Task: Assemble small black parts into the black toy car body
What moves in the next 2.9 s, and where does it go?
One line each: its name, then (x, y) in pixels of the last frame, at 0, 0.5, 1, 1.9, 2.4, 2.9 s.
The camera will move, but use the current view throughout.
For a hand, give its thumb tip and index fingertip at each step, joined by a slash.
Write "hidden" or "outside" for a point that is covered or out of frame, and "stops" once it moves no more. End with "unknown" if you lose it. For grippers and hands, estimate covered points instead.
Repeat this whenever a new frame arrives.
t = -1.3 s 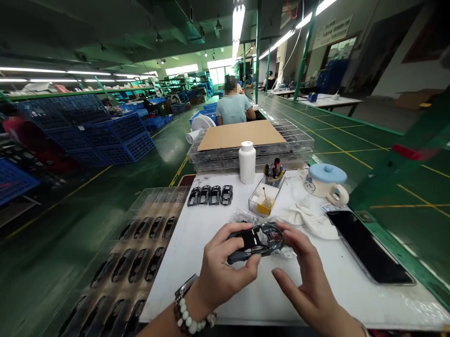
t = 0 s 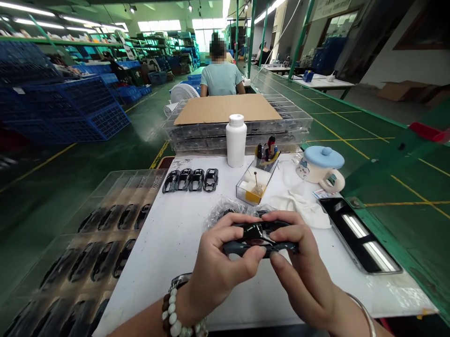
black toy car body: (260, 240) (255, 237) (255, 238) (259, 231) (270, 275) (283, 242)
left hand: (263, 248)/(265, 245) (258, 245)/(260, 242) (258, 245)/(259, 245) (264, 248)/(249, 245) (262, 259)/(264, 252) (283, 271)/(266, 250)
right hand: (273, 255)/(271, 240) (272, 251)/(267, 238) (269, 253)/(266, 238) (273, 280)/(280, 247) (279, 258)/(274, 253) (303, 216)/(295, 220)

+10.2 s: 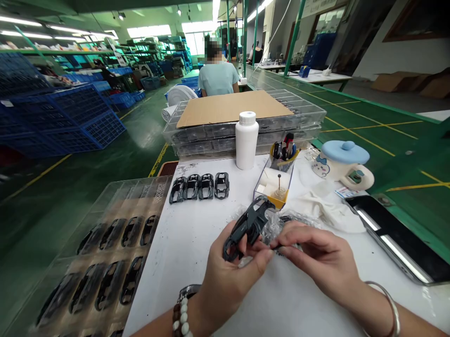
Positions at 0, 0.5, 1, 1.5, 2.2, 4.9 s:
black toy car body: (247, 228) (250, 235) (251, 240) (251, 239) (251, 236) (247, 228)
small thin black plastic part: (276, 247) (277, 249) (275, 250) (276, 249) (276, 247) (263, 234)
thin applicator needle with dark knob: (279, 183) (279, 183) (279, 183) (279, 183) (279, 183) (313, 248)
left hand: (268, 252)/(243, 255) (261, 256)/(262, 249) (262, 258)/(264, 250) (261, 257)/(263, 250) (262, 253)/(265, 248) (256, 241)/(253, 228)
right hand: (284, 249)/(282, 247) (286, 253)/(284, 246) (284, 253)/(282, 247) (284, 253)/(282, 247) (282, 250)/(281, 245) (327, 263)/(333, 258)

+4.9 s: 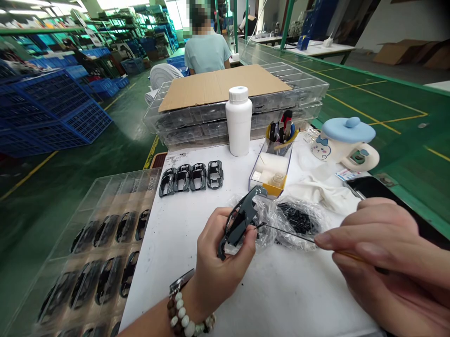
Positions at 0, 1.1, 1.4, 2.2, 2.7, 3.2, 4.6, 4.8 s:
black toy car body: (240, 221) (242, 221) (246, 222) (227, 216) (238, 217) (263, 223) (263, 228) (264, 228)
small thin black plastic part: (259, 227) (261, 227) (262, 229) (263, 232) (280, 249) (301, 246) (268, 250) (267, 248)
thin applicator needle with dark knob: (316, 243) (327, 205) (330, 196) (279, 175) stops
left hand: (251, 235)/(248, 222) (251, 235)/(249, 223) (253, 237)/(250, 225) (252, 240)/(228, 248) (267, 256)/(240, 248) (266, 247)/(255, 238) (265, 255)/(252, 241) (265, 254)/(252, 241)

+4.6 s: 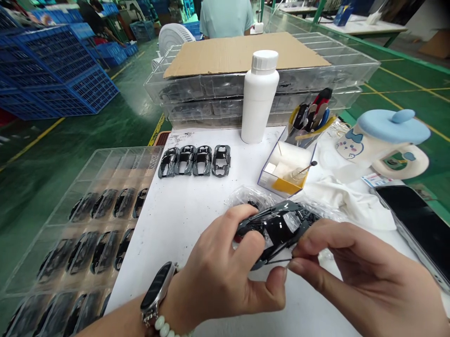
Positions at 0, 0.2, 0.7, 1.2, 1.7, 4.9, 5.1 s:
black toy car body: (276, 233) (276, 233) (275, 232) (273, 235) (278, 253) hidden (290, 239)
small thin black plastic part: (280, 261) (280, 259) (283, 250) hidden hidden hidden hidden
left hand: (274, 264)/(260, 247) (275, 265)/(261, 247) (267, 258)/(262, 247) (267, 261)/(262, 253) (267, 280)/(269, 274) unknown
right hand: (296, 258)/(308, 260) (295, 256)/(306, 259) (302, 263)/(300, 260) (293, 251)/(305, 221) (289, 281)/(292, 218) unknown

